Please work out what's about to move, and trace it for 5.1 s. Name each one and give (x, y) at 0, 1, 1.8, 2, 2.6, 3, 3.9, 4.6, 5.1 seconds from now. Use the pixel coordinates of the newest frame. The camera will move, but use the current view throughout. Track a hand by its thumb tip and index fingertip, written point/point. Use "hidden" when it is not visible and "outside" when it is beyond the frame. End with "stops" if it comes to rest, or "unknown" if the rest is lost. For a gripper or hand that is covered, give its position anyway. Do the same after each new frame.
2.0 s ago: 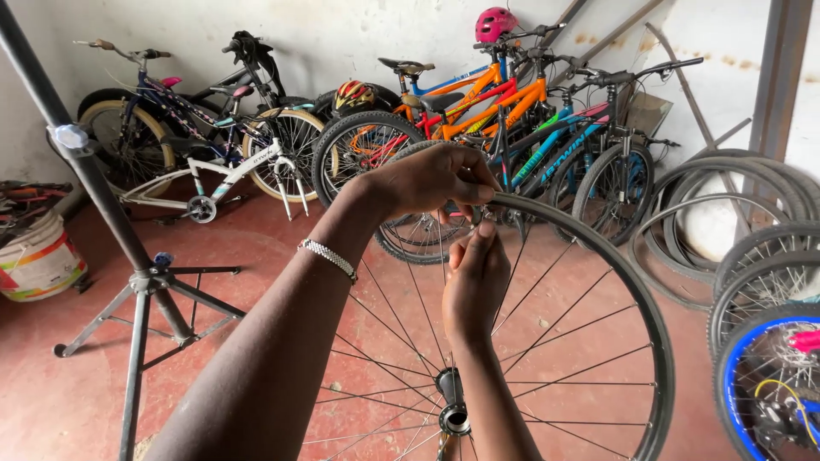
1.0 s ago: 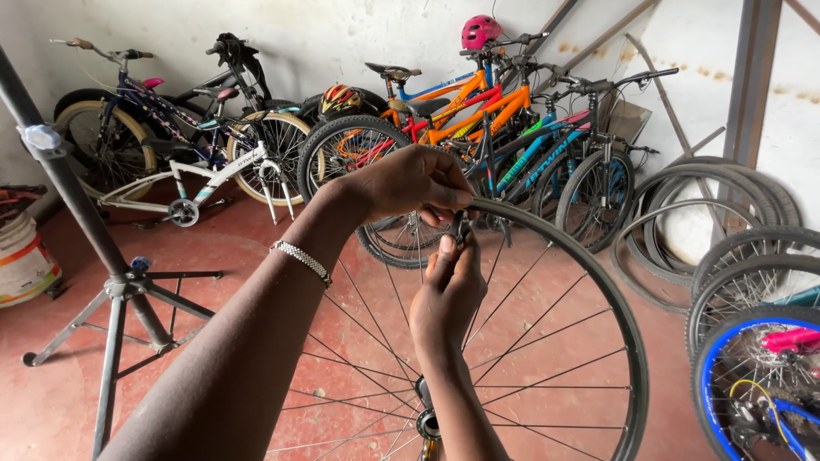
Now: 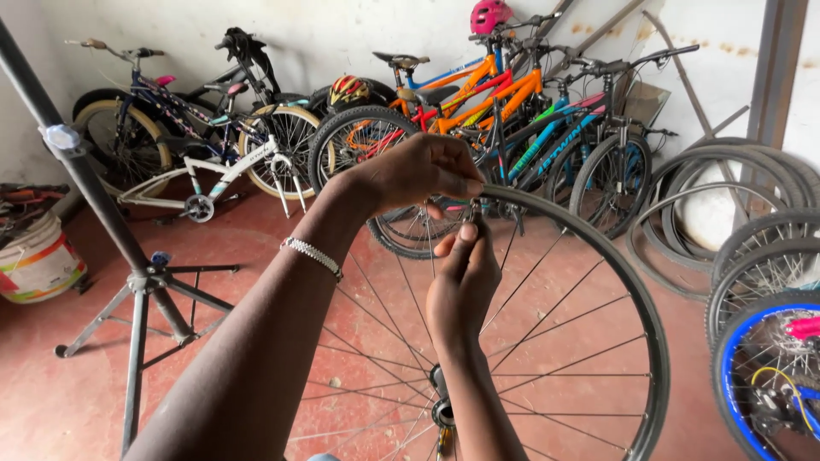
right hand: (474, 231)/(460, 221) (479, 228)/(445, 230) (457, 220)/(444, 236) (481, 223)/(441, 238) (468, 215)/(447, 233) (474, 212)/(456, 223) (484, 221)/(460, 213) (446, 210)/(470, 200) (484, 213)/(487, 205)

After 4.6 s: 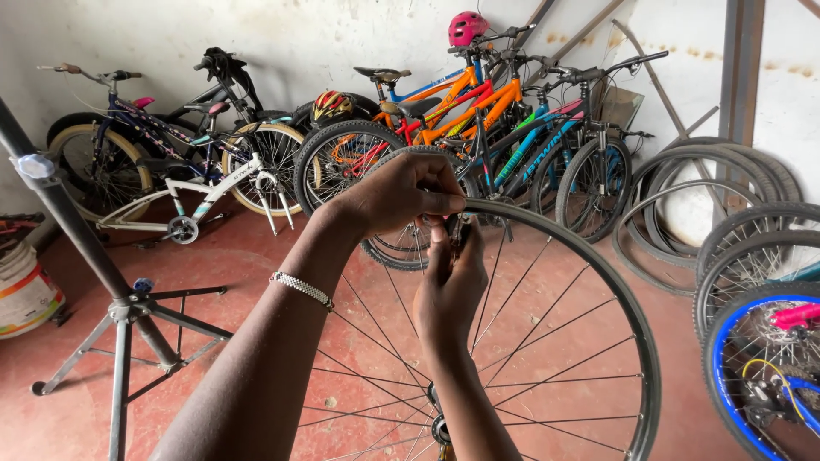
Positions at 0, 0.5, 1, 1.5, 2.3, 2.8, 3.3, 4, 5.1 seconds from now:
spoked bicycle wheel without tire: (439, 410) (443, 413) (445, 418) (442, 422) (443, 422) (448, 427) (447, 425) (452, 423) (458, 425)
small round metal spoke wrench: (456, 230) (462, 227) (466, 228) (463, 230) (461, 232) (468, 252) (466, 254) (546, 253) (503, 240)
left hand: (465, 208)/(460, 201) (465, 207)/(461, 200) (469, 207)/(464, 197) (467, 209)/(463, 200) (466, 208)/(465, 199) (472, 213)/(470, 200) (468, 224)/(466, 201) (464, 227)/(469, 196) (442, 204)/(449, 197)
right hand: (433, 224)/(457, 212) (472, 225)/(474, 217) (480, 227)/(445, 242) (463, 223)/(462, 228) (473, 231)/(459, 229) (451, 236)/(465, 238) (445, 244)/(467, 239) (537, 255)/(536, 239) (485, 242)/(483, 229)

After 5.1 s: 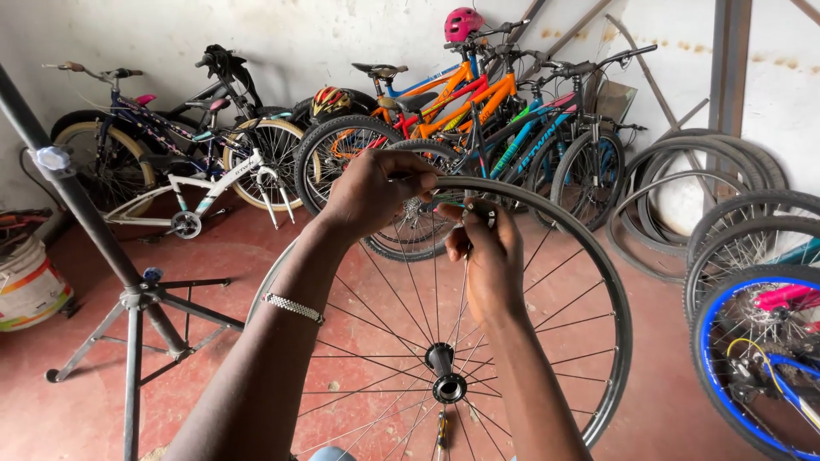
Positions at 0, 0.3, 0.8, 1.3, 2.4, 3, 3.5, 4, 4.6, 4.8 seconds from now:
small round metal spoke wrench: (483, 213) (479, 214) (476, 216) (477, 218) (477, 233) (471, 209) (467, 216) (464, 213) (471, 211) (471, 206)
right hand: (467, 214)/(466, 203) (491, 219)/(474, 214) (478, 231)/(464, 210) (495, 221)/(469, 216) (491, 220)/(471, 222) (472, 223)/(471, 199) (472, 225)/(479, 204) (457, 223)/(466, 207) (478, 219)/(484, 204) (446, 205)/(483, 203)

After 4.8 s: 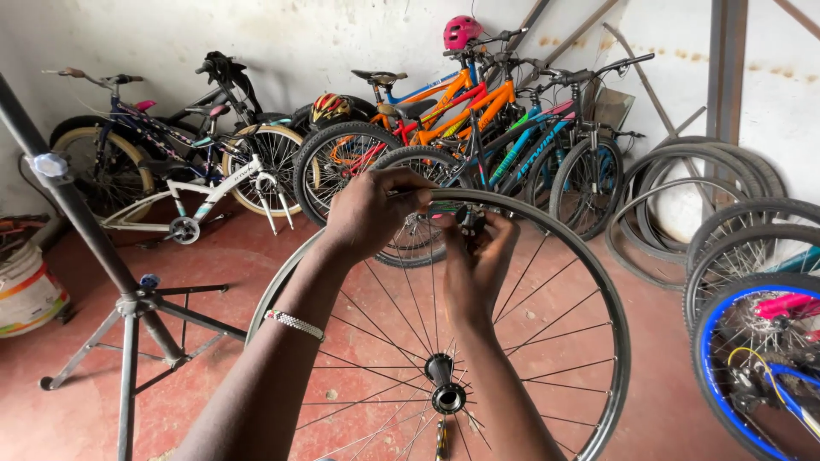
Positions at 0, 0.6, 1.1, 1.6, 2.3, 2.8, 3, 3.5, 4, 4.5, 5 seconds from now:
left hand: (427, 191)/(435, 188) (428, 194)/(435, 191) (484, 192)/(480, 189) (476, 192)/(470, 191) (472, 192)/(471, 187) (472, 192)/(469, 185) (469, 191)/(468, 186) (469, 191)/(469, 184) (468, 192)/(470, 186) (468, 194)/(468, 186) (467, 193)/(465, 190)
right hand: (445, 218)/(481, 215) (477, 211)/(448, 226) (484, 224)/(487, 222) (482, 217)/(476, 226) (475, 223)/(458, 235) (478, 224)/(471, 224) (473, 226)/(468, 223) (442, 223)/(478, 216) (471, 224)/(487, 216) (444, 220)/(487, 218) (470, 219)/(482, 218)

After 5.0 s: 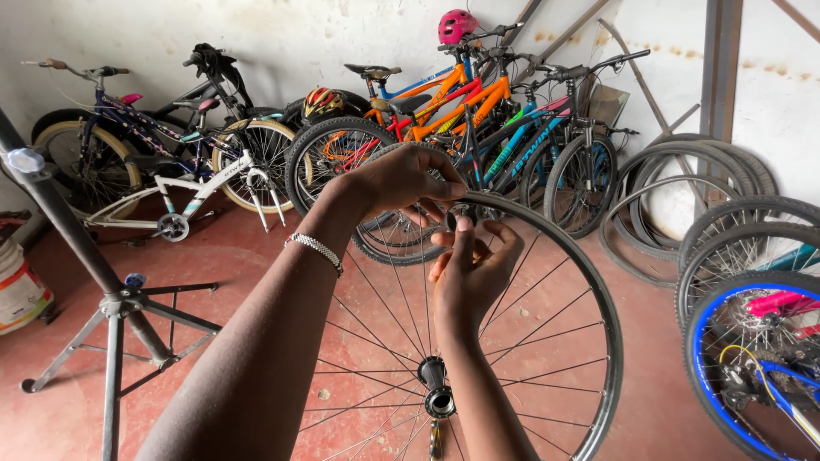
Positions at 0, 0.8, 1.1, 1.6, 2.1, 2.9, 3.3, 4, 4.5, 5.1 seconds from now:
spoked bicycle wheel without tire: (436, 385) (437, 385) (437, 385) (436, 386) (439, 386) (438, 391) (437, 390) (455, 397) stops
small round metal spoke wrench: (459, 220) (458, 220) (458, 222) (458, 239) (495, 239) (485, 225) (466, 174) (503, 171) stops
left hand: (463, 192)/(461, 189) (464, 193)/(463, 189) (463, 192)/(463, 189) (464, 205)/(465, 193) (466, 211)/(462, 192) (481, 189)/(465, 197) (449, 170)/(443, 177) (474, 210)/(488, 221) (487, 213)/(490, 219) (479, 212)/(483, 215)
right hand: (466, 221)/(479, 219) (451, 218)/(452, 224) (463, 230)/(448, 231) (462, 245)/(457, 238) (507, 245)/(503, 237) (487, 224)/(472, 220) (477, 158)/(466, 165) (493, 166)/(478, 165) (488, 171)/(475, 175) (483, 174)/(470, 175)

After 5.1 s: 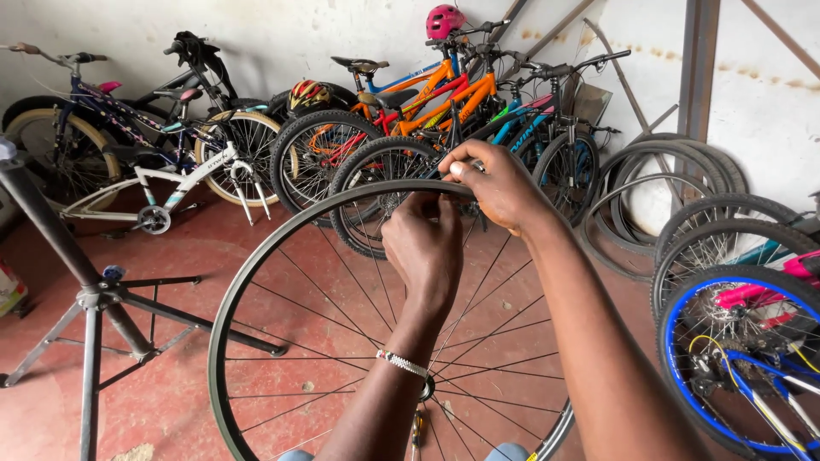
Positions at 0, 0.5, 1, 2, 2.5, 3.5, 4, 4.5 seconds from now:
right hand: (451, 165)/(438, 165) (449, 167)/(432, 165) (446, 169)/(434, 170) (463, 182)/(451, 181) (455, 178)/(445, 178) stops

